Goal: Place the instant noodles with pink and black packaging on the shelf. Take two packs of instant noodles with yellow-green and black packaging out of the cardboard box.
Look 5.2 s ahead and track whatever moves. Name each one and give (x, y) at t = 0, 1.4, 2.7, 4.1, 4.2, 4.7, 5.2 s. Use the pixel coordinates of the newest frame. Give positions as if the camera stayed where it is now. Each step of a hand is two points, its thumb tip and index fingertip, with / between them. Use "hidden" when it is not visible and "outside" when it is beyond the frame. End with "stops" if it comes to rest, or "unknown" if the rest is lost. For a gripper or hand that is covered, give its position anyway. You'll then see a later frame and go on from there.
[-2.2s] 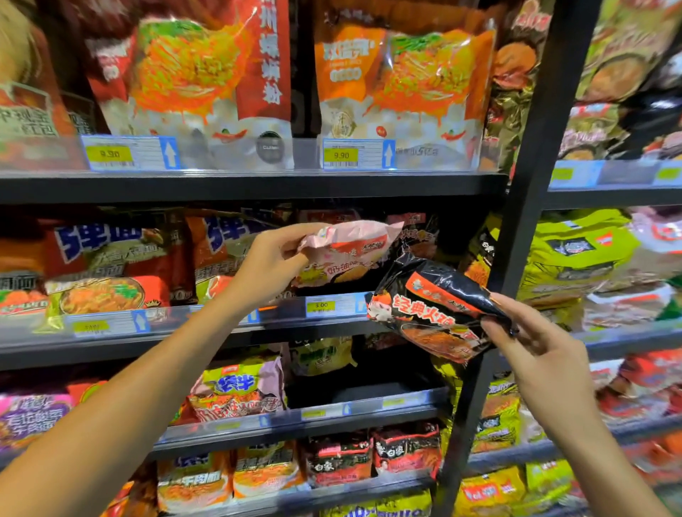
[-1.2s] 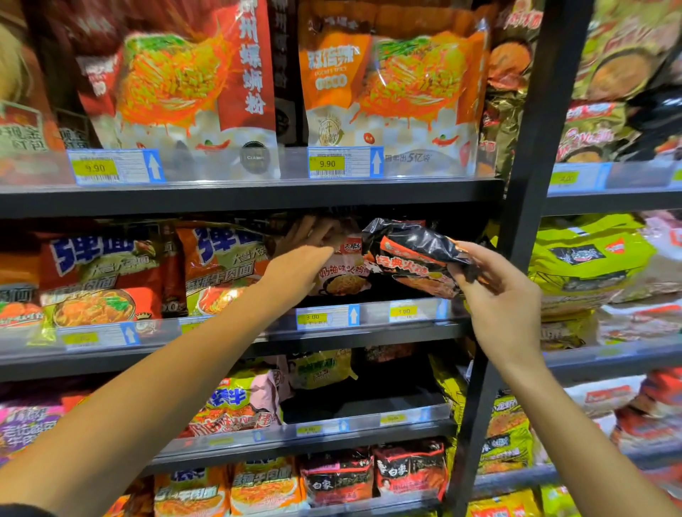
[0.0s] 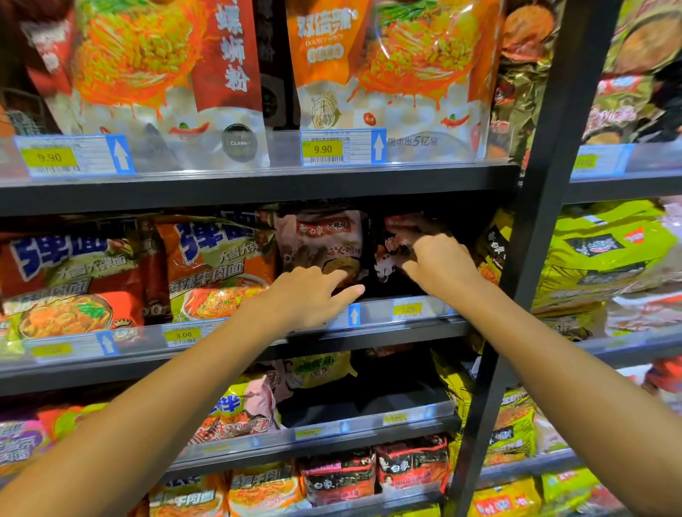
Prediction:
black noodle packet with red label: (396, 254) (408, 246) stops
left hand: (361, 287)/(344, 274) (362, 299)/(357, 266) unknown
right hand: (413, 258)/(425, 265) (407, 301)/(411, 259) unknown

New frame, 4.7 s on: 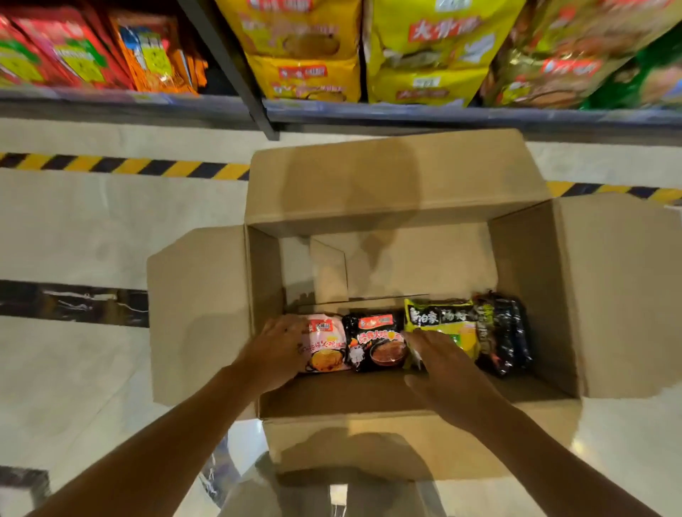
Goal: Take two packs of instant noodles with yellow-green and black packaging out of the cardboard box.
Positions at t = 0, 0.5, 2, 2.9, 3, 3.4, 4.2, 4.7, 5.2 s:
pink noodle packet: (323, 343) (325, 346) (306, 297) hidden hidden hidden hidden hidden hidden
black noodle packet with red label: (376, 340) (376, 340) (359, 332) hidden hidden hidden hidden hidden hidden
left hand: (311, 351)/(309, 316) (312, 347)/(304, 314) (304, 307)/(301, 293) unknown
right hand: (407, 375)/(402, 330) (394, 360)/(391, 326) (376, 332)/(375, 310) unknown

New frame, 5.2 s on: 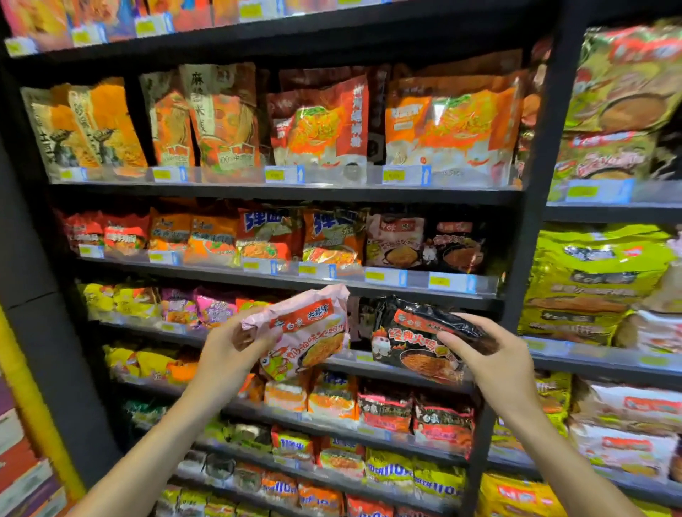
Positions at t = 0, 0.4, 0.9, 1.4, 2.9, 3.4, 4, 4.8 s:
pink noodle packet: (302, 332) (361, 241) (400, 247) (398, 253) stops
black noodle packet with red label: (424, 340) (452, 304) (465, 277) (453, 252) stops
left hand: (280, 333)/(281, 318) (342, 245)/(340, 229) (378, 237)/(382, 226) (371, 245)/(366, 241) (392, 269)/(396, 260) (386, 301)/(390, 283) (324, 476)/(343, 433) outside
right hand: (441, 339)/(450, 318) (465, 304)/(474, 289) (474, 277)/(485, 261) (460, 249)/(469, 231) (429, 271)/(438, 265) (433, 314)/(435, 290) outside/(415, 475) unknown

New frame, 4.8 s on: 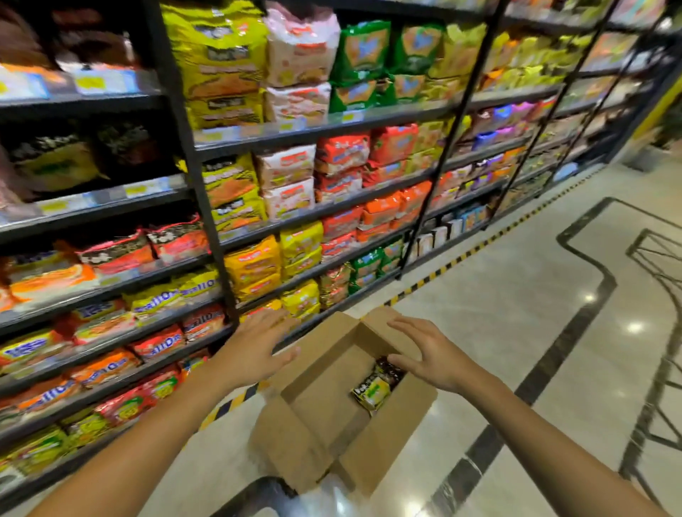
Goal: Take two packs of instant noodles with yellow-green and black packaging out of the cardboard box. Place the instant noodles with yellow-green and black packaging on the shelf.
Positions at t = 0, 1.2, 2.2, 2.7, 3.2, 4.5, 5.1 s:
yellow-green noodle packet: (372, 391) (372, 391) (373, 385) (374, 382) (360, 374) (357, 268) (373, 210)
black noodle packet with green and white lettering: (389, 370) (389, 370) (389, 370) (387, 367) (384, 371) (385, 270) (382, 212)
left hand: (303, 347)/(300, 319) (394, 315)/(387, 308) (369, 392)/(354, 395) (374, 384)/(371, 390) (363, 379)/(358, 379) (356, 281)/(349, 278) (363, 228)/(353, 219)
right hand: (388, 354)/(388, 319) (459, 303)/(452, 291) (398, 370)/(391, 359) (394, 373)/(388, 362) (386, 376)/(390, 362) (400, 260)/(396, 256) (407, 201)/(398, 192)

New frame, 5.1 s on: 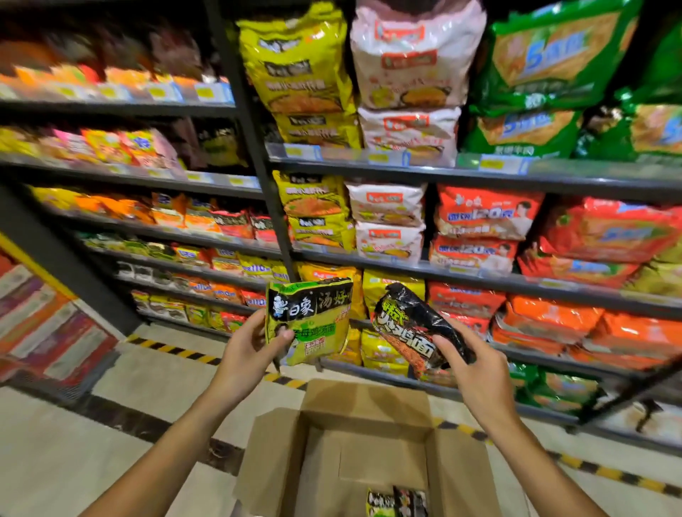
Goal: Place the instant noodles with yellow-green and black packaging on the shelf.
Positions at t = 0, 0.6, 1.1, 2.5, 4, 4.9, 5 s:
yellow-green noodle packet: (309, 320) outside outside (68, 125) (201, 144) stops
black noodle packet with green and white lettering: (418, 330) (164, 280) outside (113, 135) (203, 141) (239, 148) (243, 149)
left hand: (290, 333)/(291, 313) outside outside (52, 131)/(79, 122) (201, 157)/(188, 156) (213, 163)/(214, 161) (213, 166)/(215, 162)
right hand: (436, 343)/(442, 319) (178, 283)/(182, 252) outside (125, 139)/(131, 121) (221, 154)/(229, 141) unknown

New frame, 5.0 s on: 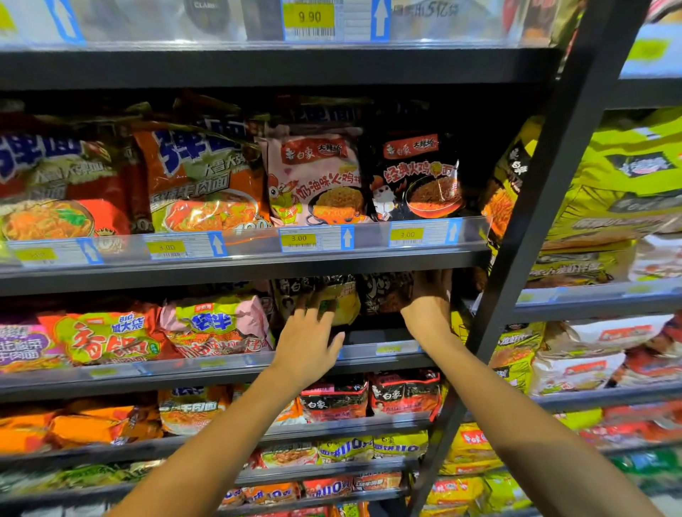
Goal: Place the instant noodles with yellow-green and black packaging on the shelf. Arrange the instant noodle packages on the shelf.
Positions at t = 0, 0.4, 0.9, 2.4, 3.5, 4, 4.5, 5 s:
left hand: (341, 332)/(326, 318) (350, 338)/(332, 315) (341, 366)/(331, 336) unknown
right hand: (411, 304)/(415, 290) (378, 319)/(393, 322) (390, 358)/(393, 327) unknown

